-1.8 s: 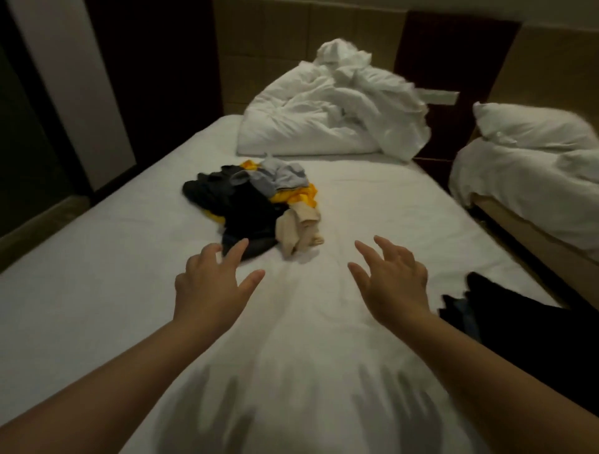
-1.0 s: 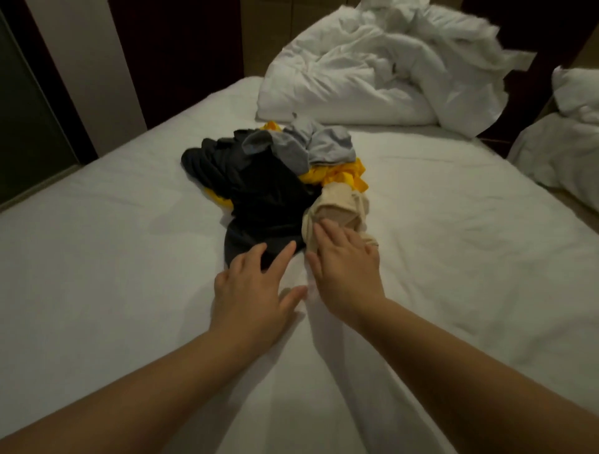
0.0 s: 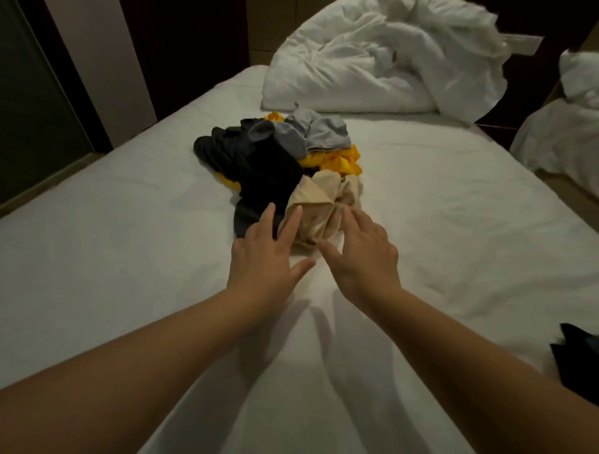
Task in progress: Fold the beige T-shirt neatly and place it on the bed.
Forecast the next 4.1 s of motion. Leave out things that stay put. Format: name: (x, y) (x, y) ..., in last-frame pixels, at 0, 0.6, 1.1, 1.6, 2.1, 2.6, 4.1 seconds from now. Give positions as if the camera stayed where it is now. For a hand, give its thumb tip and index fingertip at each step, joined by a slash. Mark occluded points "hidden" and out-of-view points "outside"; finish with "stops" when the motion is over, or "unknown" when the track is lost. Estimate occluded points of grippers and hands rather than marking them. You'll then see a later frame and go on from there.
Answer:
beige T-shirt: (322, 204) (322, 224) (372, 426) outside (343, 434) (341, 412) hidden
yellow garment: (334, 160) (334, 160) (334, 160) (334, 160) (334, 160) (321, 221) outside
left hand: (316, 249)/(296, 195) (302, 297)/(286, 253) outside/(258, 413) outside (322, 337)/(314, 288) (354, 282)/(360, 260) unknown
right hand: (320, 234)/(342, 197) (342, 244)/(339, 264) outside outside (371, 315)/(387, 303) (354, 280)/(373, 276) unknown

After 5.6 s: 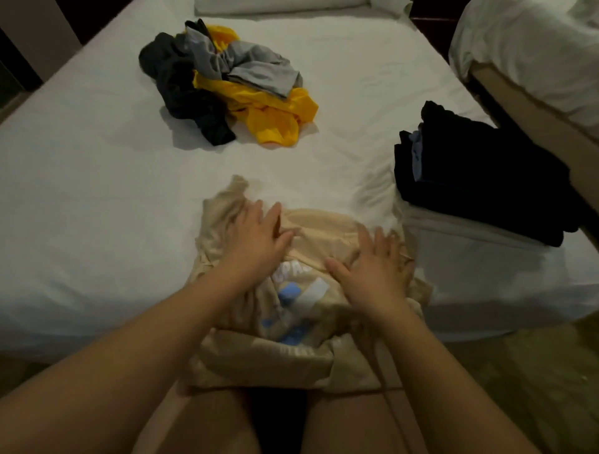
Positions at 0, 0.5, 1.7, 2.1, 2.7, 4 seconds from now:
beige T-shirt: (304, 295) (307, 298) (340, 377) hidden hidden hidden
left hand: (290, 227)/(276, 199) (273, 235)/(258, 241) (183, 192)/(169, 224) unknown
right hand: (329, 257)/(359, 222) (397, 238)/(399, 234) (527, 91)/outside unknown

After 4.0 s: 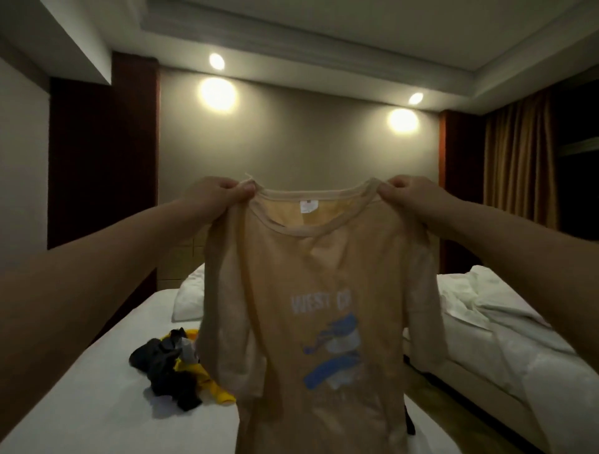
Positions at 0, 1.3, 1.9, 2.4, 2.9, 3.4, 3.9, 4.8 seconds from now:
beige T-shirt: (323, 328) outside outside outside outside outside outside (321, 372)
left hand: (258, 185)/(255, 197) (237, 322)/(247, 339) (267, 344)/(269, 356) (278, 341)/(284, 344) (282, 348)/(282, 347) (282, 375)/(273, 373) (322, 433)/(301, 453) (259, 288)/(251, 295)
right hand: (376, 183)/(373, 188) (325, 313)/(318, 334) (276, 346)/(274, 360) (276, 348)/(260, 385) (283, 338)/(284, 336) (304, 278)/(310, 282) (358, 303)/(359, 311) (356, 222)/(359, 236)

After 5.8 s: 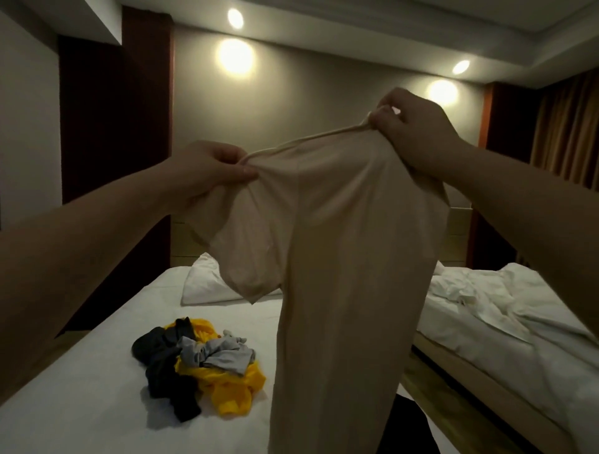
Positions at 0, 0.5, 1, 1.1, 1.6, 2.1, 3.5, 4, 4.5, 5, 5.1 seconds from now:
beige T-shirt: (342, 281) (303, 291) (273, 168) (271, 162) outside outside outside outside outside outside outside
left hand: (258, 172)/(260, 173) (238, 240)/(240, 235) (215, 119)/(227, 118) (214, 126)/(225, 125) outside outside outside outside outside outside outside
right hand: (372, 107)/(371, 111) (310, 183)/(314, 185) (302, 87)/(305, 88) (305, 86)/(308, 85) outside outside outside outside outside outside outside

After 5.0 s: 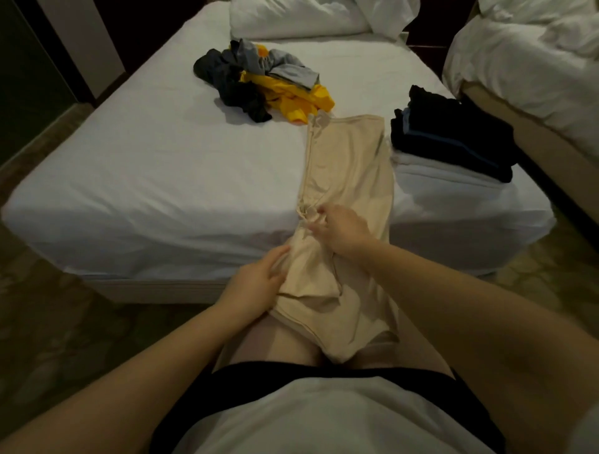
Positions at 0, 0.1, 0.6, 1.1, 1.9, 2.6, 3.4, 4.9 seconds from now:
beige T-shirt: (346, 229) (344, 232) (349, 228) (349, 240) (353, 155) (342, 164) (342, 179) (347, 171)
left hand: (285, 269)/(291, 243) (279, 266)/(293, 251) (290, 300)/(298, 297) (292, 319)/(304, 312) (316, 110)/(327, 104) (318, 115)/(332, 118) (321, 171)/(307, 163) (304, 164)/(305, 159)
right hand: (308, 222)/(318, 214) (319, 224)/(324, 205) (367, 331)/(355, 321) (378, 329)/(378, 333) (390, 80)/(390, 88) (376, 102)/(374, 107) (364, 190)/(384, 171) (397, 168)/(400, 165)

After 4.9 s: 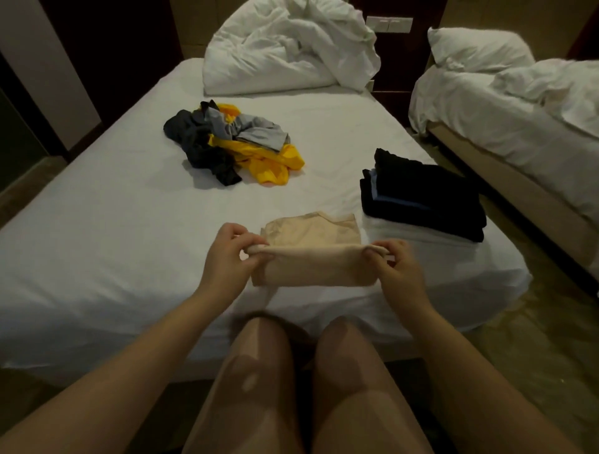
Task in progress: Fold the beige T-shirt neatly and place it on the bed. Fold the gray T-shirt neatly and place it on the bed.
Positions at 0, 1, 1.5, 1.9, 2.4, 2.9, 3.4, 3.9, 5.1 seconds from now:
beige T-shirt: (314, 255) (313, 240) (314, 242) (308, 246) (316, 235) (436, 165) (415, 194) (414, 163) hidden
left hand: (267, 250)/(268, 246) (279, 217)/(260, 210) (274, 227)/(269, 218) (288, 226)/(281, 218) (287, 214)/(284, 200) (411, 137)/(403, 125) (398, 170)/(389, 169) (390, 147)/(379, 127) (218, 162)/(207, 144)
right hand: (366, 249)/(368, 249) (341, 220)/(358, 216) (350, 223)/(362, 221) (324, 229)/(336, 216) (336, 220)/(344, 203) (463, 155)/(472, 141) (439, 184)/(442, 178) (432, 135)/(441, 126) (258, 142)/(263, 146)

